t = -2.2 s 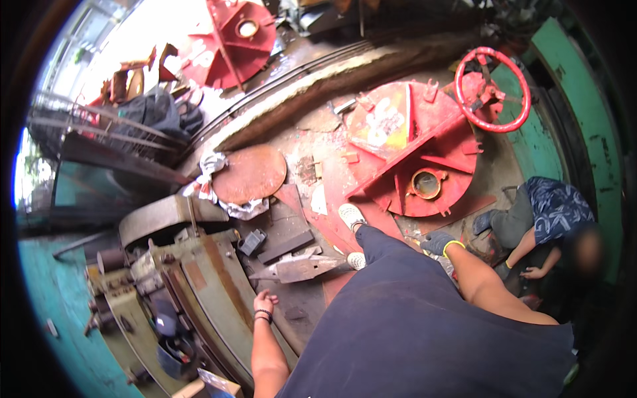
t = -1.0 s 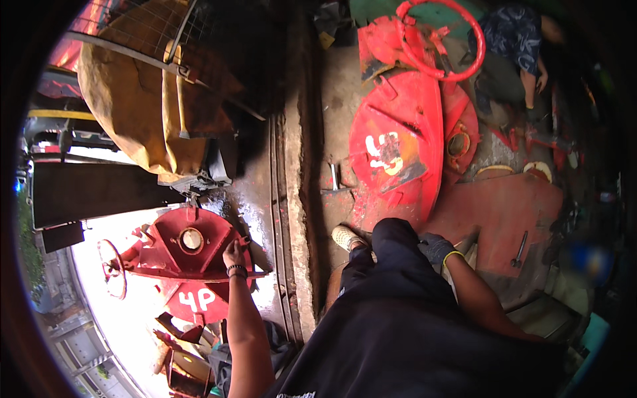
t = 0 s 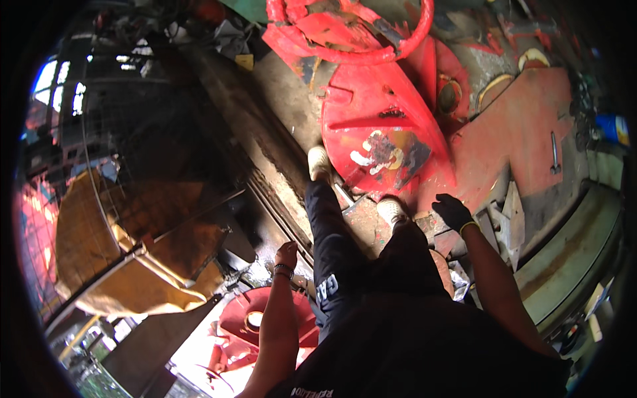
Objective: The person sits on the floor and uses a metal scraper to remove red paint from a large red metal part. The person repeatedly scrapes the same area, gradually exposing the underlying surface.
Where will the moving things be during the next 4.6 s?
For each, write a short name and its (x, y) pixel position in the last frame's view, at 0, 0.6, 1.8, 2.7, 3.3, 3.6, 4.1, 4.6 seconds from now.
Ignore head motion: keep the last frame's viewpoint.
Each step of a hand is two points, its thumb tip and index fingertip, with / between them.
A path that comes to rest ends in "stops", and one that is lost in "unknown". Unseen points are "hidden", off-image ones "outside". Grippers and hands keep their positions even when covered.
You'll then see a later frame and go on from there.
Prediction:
metal chipping hammer (scraper): (346, 198) (346, 198) hidden (374, 215) (355, 204) (365, 198) (392, 196) (407, 186)
left hand: (296, 245)/(295, 244) (287, 187)/(288, 174) (279, 163)/(275, 155) (338, 169)/(345, 160) (368, 197)/(367, 188) (361, 178)/(370, 171) (356, 127)/(359, 120) (361, 123)/(365, 114)
right hand: (434, 207)/(438, 199) (348, 223)/(352, 220) (339, 197)/(341, 192) (371, 226)/(374, 220) (343, 208)/(345, 196) (350, 201)/(353, 201) (378, 196)/(378, 198) (398, 188)/(402, 190)

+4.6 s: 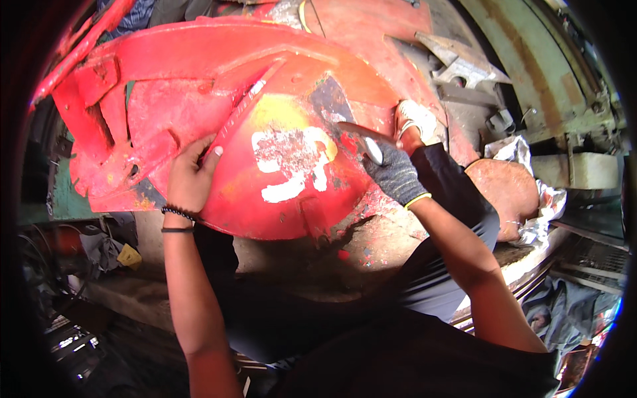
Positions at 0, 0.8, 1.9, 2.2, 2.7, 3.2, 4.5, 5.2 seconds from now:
metal chipping hammer (scraper): (369, 142) (372, 157) (363, 159) (369, 156) (371, 156) (371, 158) (366, 155) (377, 157)
left hand: (218, 149)/(214, 138) (232, 147)/(223, 121) (224, 144)/(224, 121) (224, 142)/(223, 120) (226, 142)/(224, 120) (225, 143)/(225, 121) (225, 145)/(226, 120) (227, 142)/(229, 116)
right hand: (367, 160)/(373, 157) (360, 178)/(363, 174) (363, 167)/(362, 152) (366, 164)/(371, 158) (366, 164)/(371, 160) (368, 166)/(373, 156) (372, 168)/(372, 156) (370, 182)/(378, 184)

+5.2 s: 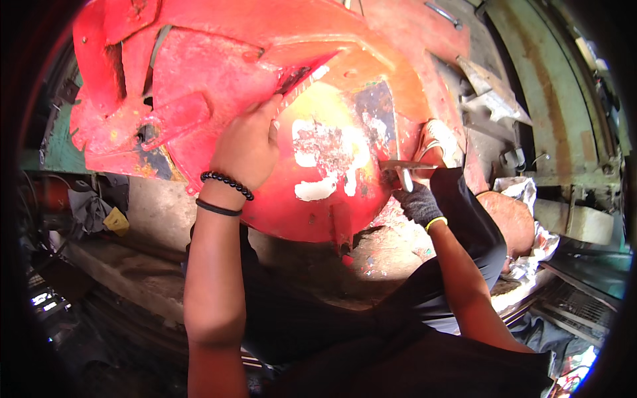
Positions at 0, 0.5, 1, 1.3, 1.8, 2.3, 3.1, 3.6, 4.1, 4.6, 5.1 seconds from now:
metal chipping hammer (scraper): (403, 171) (387, 175) (392, 176) (390, 169) (394, 171) (388, 168) (386, 170) (390, 176) (389, 168) (401, 171) (396, 173)
right hand: (392, 194)/(398, 197) (383, 194)/(391, 193) (384, 183)/(390, 177) (384, 181)/(391, 175) (387, 181)/(393, 174) (387, 180)/(391, 172) (388, 182)/(391, 170) (388, 185)/(391, 172) (389, 181)/(390, 165) (393, 181)/(398, 173) (393, 184)/(399, 180)

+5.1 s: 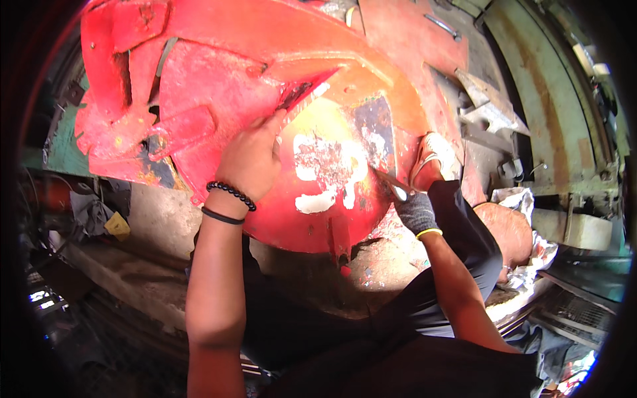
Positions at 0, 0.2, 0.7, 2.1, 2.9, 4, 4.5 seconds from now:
metal chipping hammer (scraper): (394, 186) (396, 189) (397, 186) (398, 201) (401, 198) (399, 198) (392, 194)
right hand: (391, 197)/(398, 193) (394, 194)/(396, 188) (394, 197)/(399, 190) (392, 210)/(399, 206) (395, 201)/(398, 198) stops

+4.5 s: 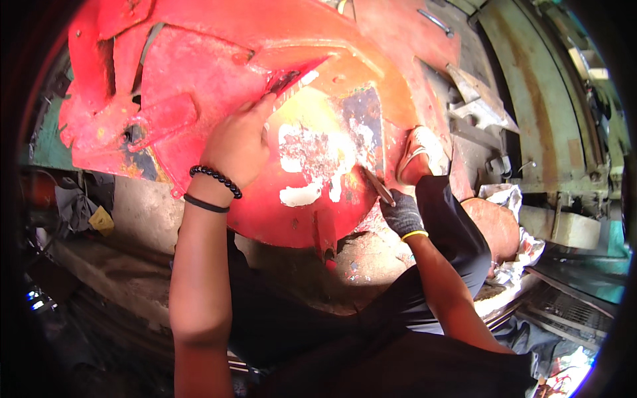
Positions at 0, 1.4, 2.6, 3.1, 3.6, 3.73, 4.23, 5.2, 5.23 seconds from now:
metal chipping hammer (scraper): (379, 187) (386, 186) (381, 186) (374, 193) (394, 191) (398, 189) (402, 185) (392, 190) (384, 189)
right hand: (380, 199)/(385, 196) (384, 195)/(389, 193) (385, 192)/(390, 192) (366, 191)/(374, 181) (378, 178)/(378, 181) (376, 175)/(380, 173) (381, 171)/(380, 161) (373, 178)/(371, 167) (370, 180)/(366, 168)

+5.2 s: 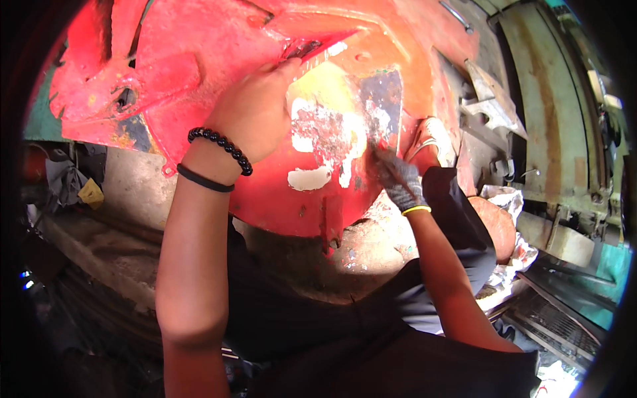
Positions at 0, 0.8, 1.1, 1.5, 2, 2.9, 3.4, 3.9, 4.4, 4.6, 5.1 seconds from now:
metal chipping hammer (scraper): (395, 175) (417, 173) (407, 172) (398, 172) (403, 179) (408, 184) (404, 183) (410, 182) (402, 184) (411, 181) (399, 177)
right hand: (381, 164)/(378, 151) (396, 159)/(393, 148) (389, 161)/(387, 150) (383, 162)/(381, 150) (387, 169)/(384, 157) (388, 175)/(388, 166) (387, 174)/(383, 160) (388, 166)/(385, 153) (385, 169)/(382, 156) (391, 168)/(390, 152) (383, 168)/(379, 152)

